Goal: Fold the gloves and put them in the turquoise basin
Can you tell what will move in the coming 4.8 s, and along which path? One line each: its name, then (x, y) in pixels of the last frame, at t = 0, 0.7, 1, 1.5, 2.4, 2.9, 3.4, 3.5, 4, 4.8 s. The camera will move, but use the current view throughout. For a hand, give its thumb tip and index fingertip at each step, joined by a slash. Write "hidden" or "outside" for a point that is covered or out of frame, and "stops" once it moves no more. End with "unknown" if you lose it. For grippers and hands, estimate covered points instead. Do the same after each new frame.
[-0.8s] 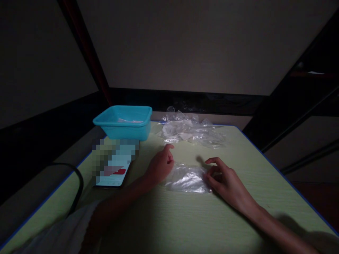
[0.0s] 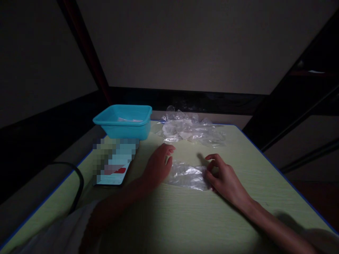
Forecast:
left hand: (169, 160)/(176, 153) (195, 201)/(199, 174) (194, 200)/(200, 175) (202, 202)/(201, 175) (205, 206)/(199, 174) (188, 196)/(185, 168) (171, 184)/(171, 160) (170, 184)/(171, 159) (183, 207)/(189, 204) (182, 209)/(188, 203)
right hand: (207, 171)/(204, 161) (206, 166)/(205, 153) (211, 165)/(206, 155) (197, 188)/(189, 166) (195, 199)/(192, 167) (195, 198)/(192, 168) (195, 199)/(195, 168) (196, 198)/(195, 167) (209, 170)/(200, 164) (209, 173)/(201, 168)

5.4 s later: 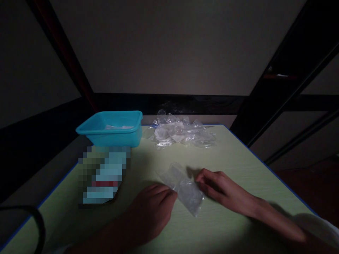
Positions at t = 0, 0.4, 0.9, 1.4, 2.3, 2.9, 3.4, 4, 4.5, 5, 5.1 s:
left hand: (170, 201)/(179, 201) (166, 195)/(177, 189) (177, 237)/(188, 199) (182, 247)/(193, 203) outside/(194, 218) outside/(183, 230) (188, 250)/(190, 219) (188, 247)/(191, 220) (187, 242)/(191, 219) (178, 212)/(183, 199) (176, 206)/(182, 198)
right hand: (201, 186)/(201, 190) (203, 194)/(197, 198) (206, 193)/(203, 203) (202, 205)/(198, 206) (200, 199)/(208, 207) (201, 200)/(210, 208) (208, 211)/(191, 198) (205, 207)/(195, 197) (204, 201)/(206, 210) (202, 204)/(200, 210) (202, 207)/(198, 211)

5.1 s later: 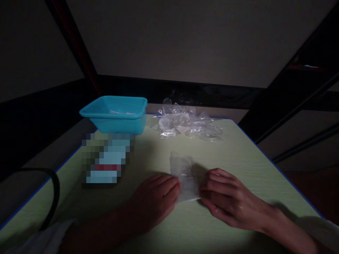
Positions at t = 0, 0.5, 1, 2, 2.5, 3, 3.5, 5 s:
left hand: (177, 195)/(183, 188) (176, 192)/(183, 188) (179, 192)/(183, 190) (176, 191)/(180, 194) (171, 184)/(176, 186) (170, 179)/(174, 165) (184, 217)/(191, 182) (184, 219)/(186, 175)
right hand: (204, 198)/(199, 202) (196, 202)/(184, 188) (196, 196)/(186, 189) (199, 198)/(191, 198) (197, 181)/(202, 195) (192, 174)/(199, 177) (193, 171)/(189, 162) (186, 206)/(180, 172)

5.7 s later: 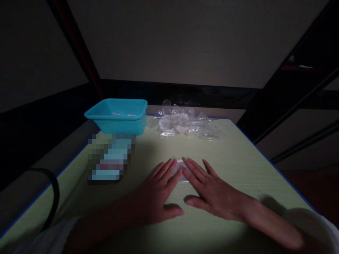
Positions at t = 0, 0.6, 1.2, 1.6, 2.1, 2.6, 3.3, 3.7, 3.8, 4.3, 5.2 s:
clear plastic glove: (183, 169) (183, 170) (184, 170) (183, 169) (183, 165) (180, 171) (191, 193) (189, 194) (188, 194) (187, 192) (183, 179)
left hand: (179, 214)/(182, 173) (177, 215)/(182, 173) (174, 190)/(177, 161) (169, 170)/(169, 163) (176, 171)/(175, 163) (173, 175)/(175, 169) (175, 193)/(186, 176) (179, 186)/(183, 172) (180, 184)/(182, 177) (180, 181)/(172, 181) (175, 173)/(166, 174)
right hand: (184, 203)/(178, 170) (191, 205)/(182, 169) (192, 181)/(187, 181) (192, 178)/(186, 180) (195, 174)/(185, 174) (191, 187)/(181, 188) (190, 173)/(186, 171) (187, 172)/(191, 179) (187, 172)/(190, 179) (191, 173)/(189, 174) (193, 180)/(187, 163)

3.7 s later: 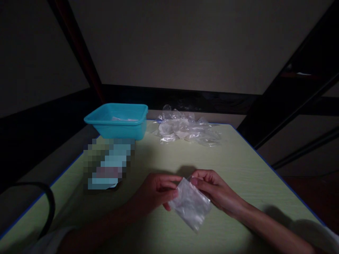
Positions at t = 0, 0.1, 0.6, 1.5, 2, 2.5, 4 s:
clear plastic glove: (190, 205) (190, 205) (188, 202) (184, 188) (184, 189) (180, 183) (187, 187)
left hand: (180, 196)/(184, 180) (180, 194)/(183, 185) (181, 190)/(173, 190) (176, 182)/(167, 182) (176, 185)/(168, 181) (172, 179)/(166, 168) (178, 188)/(183, 186)
right hand: (189, 181)/(193, 188) (188, 181)/(191, 188) (193, 182)/(191, 183) (195, 189)/(188, 171) (192, 185)/(187, 167) (195, 181)/(192, 159) (192, 184)/(199, 163)

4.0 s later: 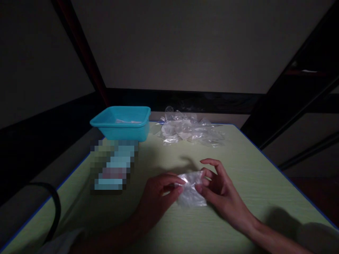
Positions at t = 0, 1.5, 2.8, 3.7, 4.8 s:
clear plastic glove: (191, 188) (186, 190) (188, 180) (189, 183) (232, 174)
turquoise plastic basin: (122, 123) (122, 123) (122, 123) (122, 123) (155, 134)
left hand: (182, 189)/(187, 188) (178, 194)/(185, 170) (112, 125)/(117, 124) (108, 127)/(121, 121) (133, 141)/(135, 137)
right hand: (196, 186)/(203, 165) (190, 200)/(181, 180) (192, 189)/(185, 165) (193, 189)/(187, 169) (236, 178)/(223, 152)

